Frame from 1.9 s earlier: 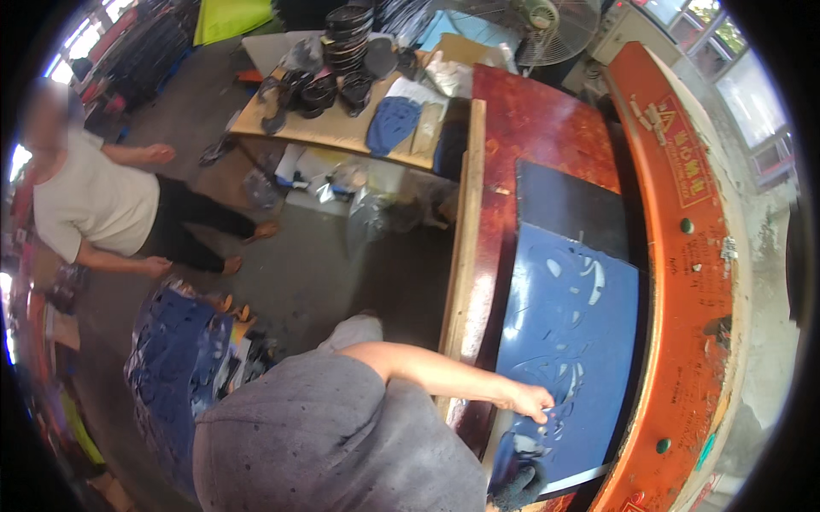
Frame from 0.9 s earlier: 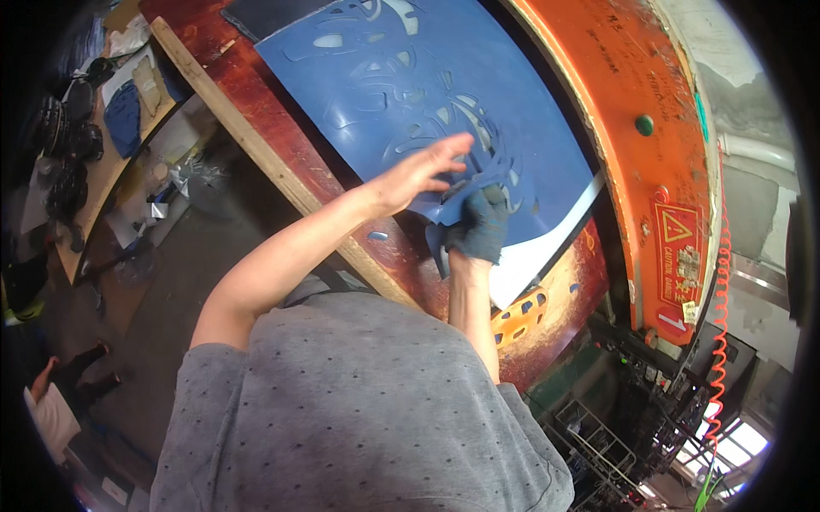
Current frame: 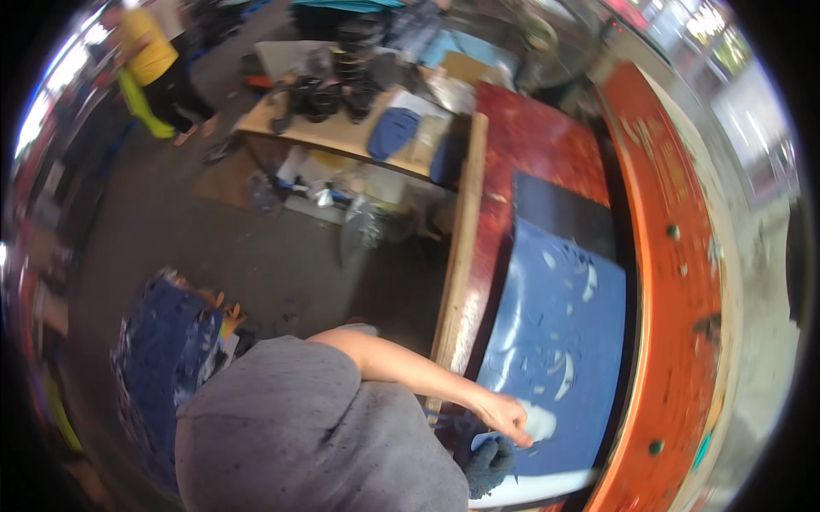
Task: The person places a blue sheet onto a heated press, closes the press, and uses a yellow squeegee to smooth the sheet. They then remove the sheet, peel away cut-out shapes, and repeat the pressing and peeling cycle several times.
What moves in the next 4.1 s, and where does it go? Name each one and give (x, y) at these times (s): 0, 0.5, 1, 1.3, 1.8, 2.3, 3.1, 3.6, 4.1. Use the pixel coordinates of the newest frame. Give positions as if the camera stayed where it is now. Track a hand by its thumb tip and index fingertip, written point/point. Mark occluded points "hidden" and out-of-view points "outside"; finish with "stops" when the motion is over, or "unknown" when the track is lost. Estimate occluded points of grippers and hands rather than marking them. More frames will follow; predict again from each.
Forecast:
large blue sheet: (557, 352) (561, 333) (567, 354) (567, 354) (546, 378) (555, 388) (536, 355) (549, 346) (559, 368)
blue cut-out shoe upper: (487, 442) (507, 431) (514, 432) (514, 432) (485, 422) (509, 429) (501, 245) (430, 98) (442, 134)
left hand: (523, 440)/(517, 435) (493, 435)/(520, 429) (542, 92)/(666, 44) (525, 127)/(601, 86) (462, 412)/(456, 409) (483, 409)/(512, 406) (447, 186)/(453, 175) (415, 86)/(415, 88) (432, 154)/(438, 151)
right hand: (494, 444)/(499, 440) (554, 427)/(586, 414) (632, 145)/(704, 67) (634, 185)/(701, 105) (525, 487)/(532, 486) (472, 426)/(481, 421) (520, 416)/(540, 416) (523, 429)/(537, 429) (523, 456)/(532, 458)

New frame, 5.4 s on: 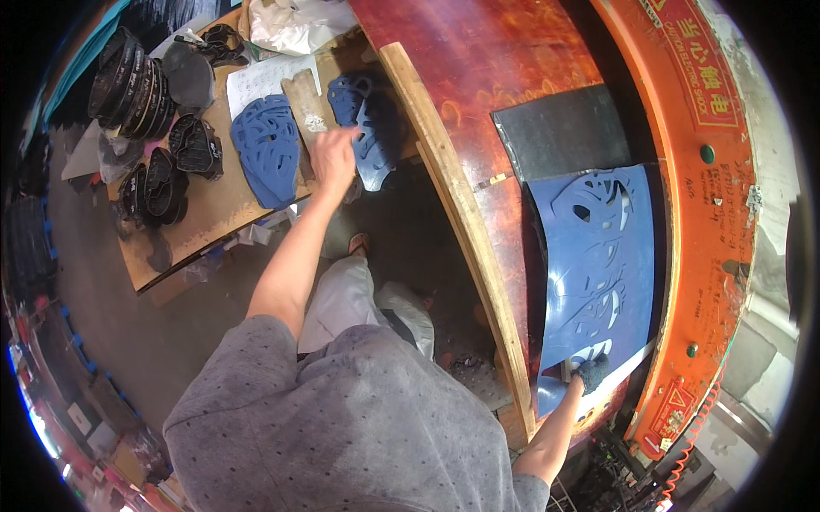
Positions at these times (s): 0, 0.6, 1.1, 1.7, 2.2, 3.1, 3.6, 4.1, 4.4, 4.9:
large blue sheet: (600, 269) (586, 274) (583, 268) (583, 275) (583, 286) (588, 290) (591, 269) stops
blue cut-out shoe upper: (587, 314) (587, 314) (587, 314) (587, 306) (590, 316) (606, 346) (594, 338) (593, 343) (583, 339) (536, 314)
left hand: (347, 139)/(354, 129) (333, 89)/(334, 86) (404, 171)/(407, 163) (548, 306)/(551, 294) (563, 318)/(564, 312) (543, 378)/(531, 379) (586, 323)/(585, 324) (580, 336)/(582, 333) (560, 334)/(561, 329) (505, 303)/(507, 299)
right hand: (594, 362)/(603, 355) (587, 352)/(597, 358) (583, 352)/(597, 347) (576, 331)/(582, 323) (556, 340)/(568, 327) (598, 365)/(604, 362) (575, 366)/(581, 358) (604, 356)/(605, 341) (563, 363)/(568, 337) (568, 313)/(511, 298)

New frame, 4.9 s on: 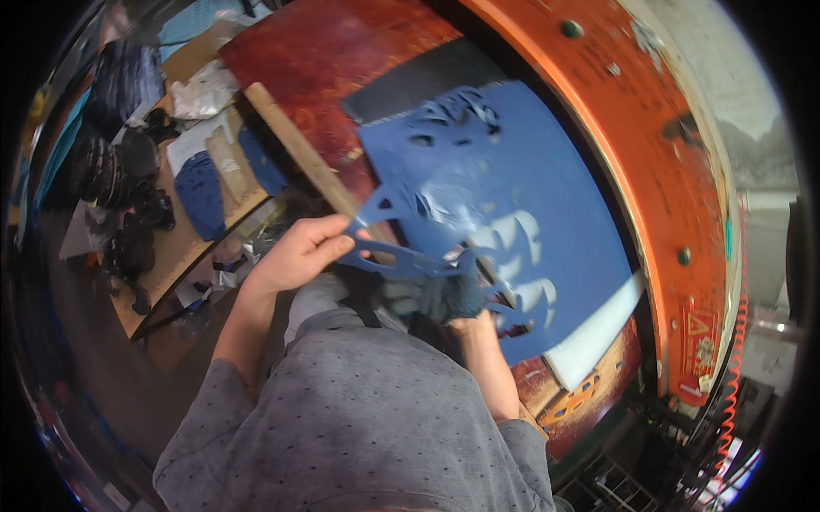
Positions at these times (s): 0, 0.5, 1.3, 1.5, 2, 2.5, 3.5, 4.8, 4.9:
large blue sheet: (506, 211) (506, 211) (506, 211) (506, 211) (511, 205) (510, 203) (521, 231) (545, 235) (547, 230)
blue cut-out shoe upper: (404, 250) (267, 184) (268, 156) stops
blue cut-out shoe upper: (455, 189) (455, 189) (455, 189) (455, 189) (466, 185) (473, 176) (491, 225) (506, 242) (512, 244)
left hand: (353, 242)/(364, 241) (262, 214)/(275, 209) (291, 180)/(295, 191) (285, 194)/(285, 205) (409, 205)/(412, 209) (410, 198)/(419, 198) (436, 240)/(454, 232) (485, 192)/(474, 188) (498, 172)/(477, 167)
right hand: (466, 248)/(400, 252) (272, 143)/(268, 143) (269, 188)/(269, 171) (346, 223)/(363, 208) (453, 219)/(484, 186) (425, 224)/(445, 182) (449, 286)/(453, 265) (533, 236)/(532, 228) (545, 248)/(540, 234)

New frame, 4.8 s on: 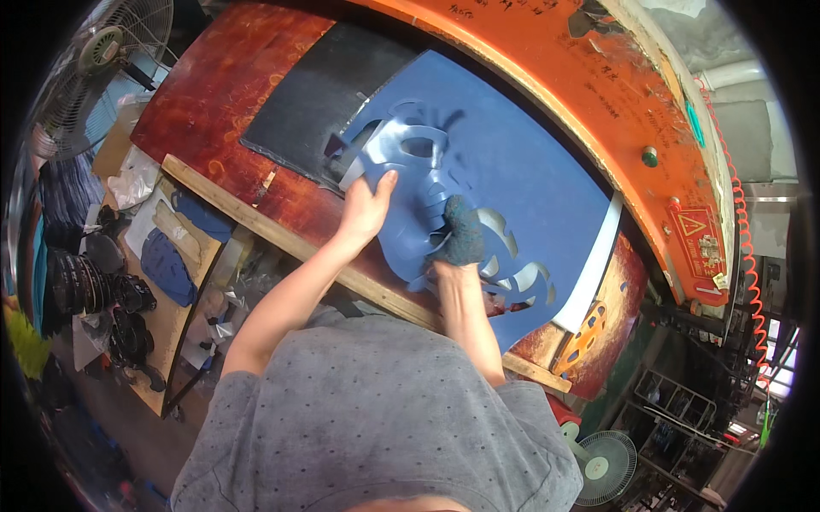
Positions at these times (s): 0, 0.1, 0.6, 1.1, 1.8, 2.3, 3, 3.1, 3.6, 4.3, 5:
large blue sheet: (487, 186) (484, 180) (457, 179) stops
blue cut-out shoe upper: (436, 211) (439, 212) (442, 243) (431, 243) (392, 220) (396, 212) (398, 213) (398, 214) (396, 226) (259, 243) (185, 249)
left hand: (396, 170)/(389, 168) (397, 146)/(382, 148) (335, 211)/(326, 231) (402, 217)/(403, 192) (372, 229)/(386, 234) (379, 183)/(388, 201) (378, 173)/(379, 179) (384, 175)/(388, 180) (384, 200)/(386, 207) (224, 236)/(248, 232) (177, 233)/(184, 219)
right hand: (462, 195)/(461, 186) (477, 204)/(467, 190) (458, 235)/(446, 228) (442, 235)/(434, 230) (463, 194)/(439, 197) (418, 200)/(417, 198) (466, 219)/(472, 211) (433, 215)/(449, 197) (419, 236)/(417, 239) (281, 208)/(273, 184) (190, 241)/(187, 233)

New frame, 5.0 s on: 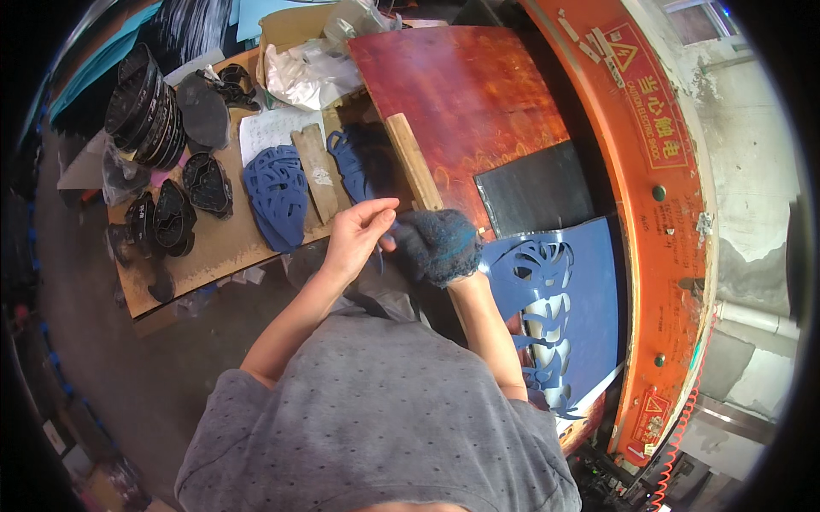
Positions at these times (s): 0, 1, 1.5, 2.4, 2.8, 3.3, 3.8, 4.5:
blue cut-out shoe upper: (391, 237) (358, 178) (350, 178) (350, 178) (350, 178) (350, 178) hidden hidden
blue cut-out shoe upper: (532, 266) (532, 266) (532, 266) (546, 292) (531, 154) (379, 94) (354, 173) (360, 183)
left hand: (396, 215)/(402, 204) (332, 137)/(333, 134) (422, 178)/(426, 172) (544, 284)/(539, 285) (490, 158)/(494, 172) (333, 98)/(343, 95) (374, 204)/(368, 197) (379, 218)/(379, 220)
right hand: (407, 236)/(405, 225) (363, 210)/(367, 206) (475, 290)/(486, 276) (517, 322)/(515, 304) (547, 334)/(549, 328) (522, 342)/(528, 333) (523, 346)/(527, 344) (530, 345)/(532, 343)

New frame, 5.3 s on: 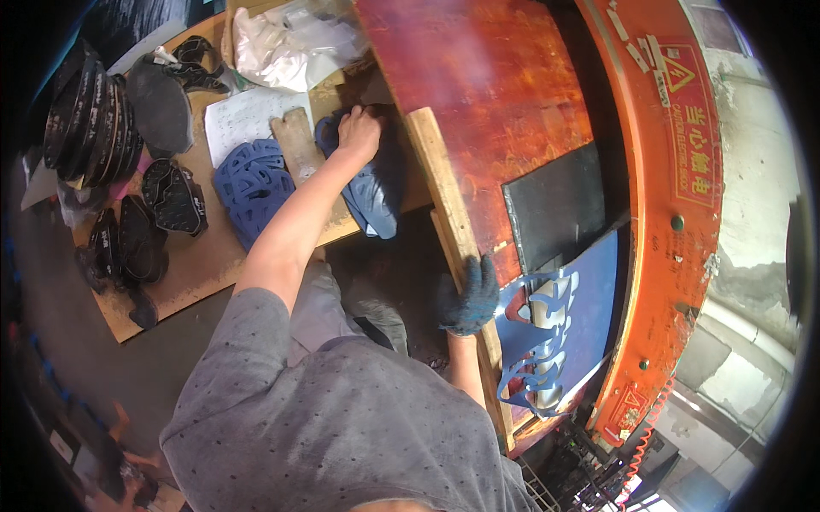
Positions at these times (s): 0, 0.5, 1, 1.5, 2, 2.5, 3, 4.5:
large blue sheet: (570, 326) (570, 326) (570, 326) (570, 326) (567, 330) (548, 357) (529, 328) (553, 339)
blue cut-out shoe upper: (363, 179) (361, 173) (371, 169) (381, 184) stops
yellow shoe-shaped cutting die: (549, 420) (549, 420) (549, 420) (549, 420) (549, 420) (549, 420) (538, 408) (597, 404)
left hand: (373, 129)/(377, 124) (362, 138)/(361, 134) (340, 113)/(342, 107) (426, 162)/(433, 147) (541, 215)/(532, 205) (553, 286)/(549, 294) (486, 276)/(480, 270) (507, 296)/(499, 293)
right hand: (450, 278)/(472, 260) (382, 160)/(390, 148) (377, 189)/(375, 187) (497, 411)/(492, 415) (553, 385)/(547, 386) (535, 420)/(532, 418) (543, 396)/(546, 405) (600, 415)/(608, 402)

